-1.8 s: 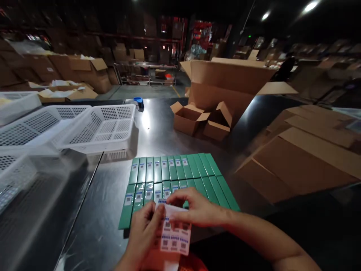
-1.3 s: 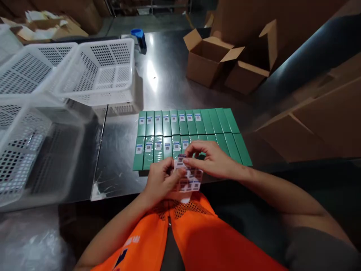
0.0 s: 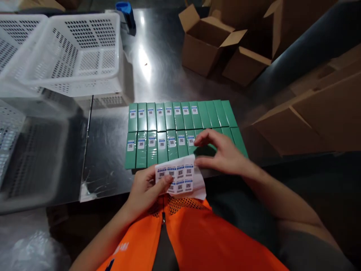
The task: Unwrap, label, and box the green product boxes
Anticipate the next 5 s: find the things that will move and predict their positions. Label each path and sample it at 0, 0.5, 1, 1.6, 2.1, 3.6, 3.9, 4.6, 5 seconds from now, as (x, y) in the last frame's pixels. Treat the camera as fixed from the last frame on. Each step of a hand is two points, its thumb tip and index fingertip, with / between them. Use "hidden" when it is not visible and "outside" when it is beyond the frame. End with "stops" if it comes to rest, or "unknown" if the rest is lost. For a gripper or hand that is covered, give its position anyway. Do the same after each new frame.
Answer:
white sheet of QR code labels: (179, 178) (187, 179) (190, 186) (186, 181) (185, 180) (194, 181) (191, 181) (191, 184) (192, 177)
left hand: (172, 174)/(171, 177) (176, 170)/(165, 176) (185, 170)/(171, 178) (180, 168)/(169, 176) (179, 165)/(168, 174) (182, 164)/(177, 173) (184, 160)/(177, 169) (179, 163)/(174, 176) (176, 159)/(175, 172)
right hand: (192, 160)/(197, 145) (196, 165)/(193, 154) (218, 132)/(220, 123) (208, 137)/(215, 123) (194, 166)/(196, 165) (196, 172)/(187, 161) (218, 157)/(214, 149) (211, 109)/(217, 95) (203, 116)/(209, 107)

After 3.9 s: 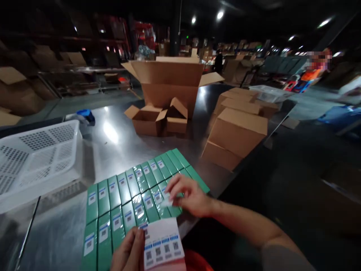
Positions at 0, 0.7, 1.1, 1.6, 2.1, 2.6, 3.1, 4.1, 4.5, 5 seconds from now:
white sheet of QR code labels: (162, 245) (164, 249) (161, 238) (163, 252) (174, 238) (169, 241) (170, 238) (167, 213) (165, 235) (183, 219)
left hand: (147, 222)/(148, 238) (145, 229)/(147, 250) (141, 225)/(144, 243) (156, 224)/(162, 238) (157, 228)/(162, 230) (153, 237)/(158, 240) (154, 235)/(158, 238) (172, 240)/(157, 198) (152, 227)/(165, 204) (173, 217)/(168, 227)
right hand: (170, 203)/(165, 198) (165, 159)/(165, 148) (158, 169)/(160, 160) (169, 250)/(168, 255) (179, 218)/(179, 225) (179, 180)/(179, 165) (179, 181)/(180, 164) (178, 210)/(174, 196) (181, 213)/(174, 196) (191, 205)/(187, 196)

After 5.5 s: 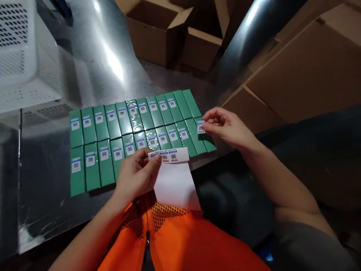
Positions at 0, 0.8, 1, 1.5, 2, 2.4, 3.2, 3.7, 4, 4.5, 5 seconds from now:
white sheet of QR code labels: (174, 177) (167, 162) (167, 167) (170, 177) (169, 177) (167, 175) (169, 176) (168, 178) (162, 185) (176, 173) (174, 172)
left hand: (163, 155)/(156, 159) (158, 155)/(155, 161) (159, 153)/(154, 161) (158, 151)/(152, 161) (154, 152)/(150, 161) (153, 150)/(149, 163) (152, 150)/(147, 165) (152, 151)/(146, 165) (151, 150)/(147, 165) (158, 158)/(157, 167) (158, 159)/(156, 168)
right hand: (199, 127)/(206, 117) (177, 145)/(176, 135) (171, 156)/(169, 160) (181, 98)/(183, 80) (177, 104)/(181, 85) (161, 151)/(155, 146) (188, 97)/(197, 81) (191, 100)/(196, 82) (154, 154)/(151, 144) (193, 149)/(190, 149) (205, 125)/(212, 108)

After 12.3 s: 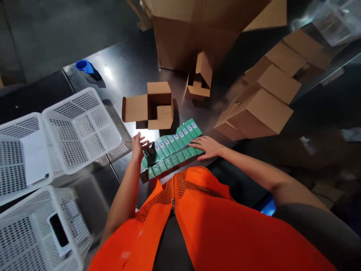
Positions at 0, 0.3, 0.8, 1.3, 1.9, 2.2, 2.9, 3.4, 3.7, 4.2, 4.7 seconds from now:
bunch of green product boxes: (192, 151) (195, 149) (151, 103) (151, 110) (157, 118) stops
bunch of green product boxes: (172, 160) (172, 160) (172, 160) (172, 160) (165, 163) (170, 161) (157, 109) (155, 109) (150, 113) (156, 110) (156, 110)
bunch of green product boxes: (152, 172) (152, 172) (152, 172) (152, 172) (152, 172) (152, 172) (152, 172) (152, 172) (152, 172) (138, 180) (134, 99)
left hand: (137, 134)/(136, 135) (151, 122)/(154, 124) (154, 124)/(156, 124) (154, 122)/(156, 122) (124, 162)/(123, 160) (127, 189)/(126, 188) (139, 186)/(134, 184) (138, 186)/(134, 185) (135, 185)/(138, 179) (138, 180)/(144, 176) (129, 185)/(139, 180)
right hand: (197, 158)/(188, 143) (196, 154)/(192, 144) (152, 109)/(151, 94) (149, 118)/(147, 106) (170, 157)/(161, 137) (173, 170)/(166, 154) (162, 114)/(158, 98) (153, 114)/(152, 104) (149, 128)/(145, 109) (145, 183)/(142, 170) (145, 101)/(141, 85)

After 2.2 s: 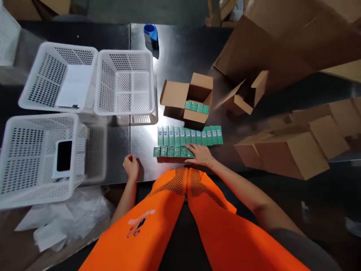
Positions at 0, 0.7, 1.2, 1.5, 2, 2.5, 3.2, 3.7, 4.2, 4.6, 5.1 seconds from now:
small lidded cardboard box: (197, 101) (197, 101) (197, 101) (197, 101) (197, 101) (197, 101) (197, 101) (199, 105) stops
bunch of green product boxes: (187, 152) (209, 99) (196, 100) (192, 101) (198, 101) (198, 101) (198, 101) (201, 102) hidden hidden hidden
bunch of green product boxes: (166, 151) (166, 151) (166, 151) (166, 151) (162, 153) (200, 83) (199, 89) (201, 97) hidden hidden hidden
left hand: (135, 154)/(133, 154) (144, 158)/(140, 154) (143, 158)/(139, 155) (143, 155)/(146, 152) (148, 153)/(154, 152) (138, 152)/(146, 153) (156, 132)/(161, 135) (189, 118)/(185, 114) (195, 107)/(189, 97) (196, 121)/(194, 114) (196, 118)/(194, 116)
right hand: (184, 161)/(184, 145) (212, 106)/(214, 90) (193, 103)/(195, 94) (185, 113)/(189, 95) (157, 158)/(157, 146) (202, 87)/(206, 71) (196, 93)/(197, 83) (221, 86)/(206, 93) (210, 107)/(223, 90) (213, 115)/(209, 111) (215, 111)/(213, 109)

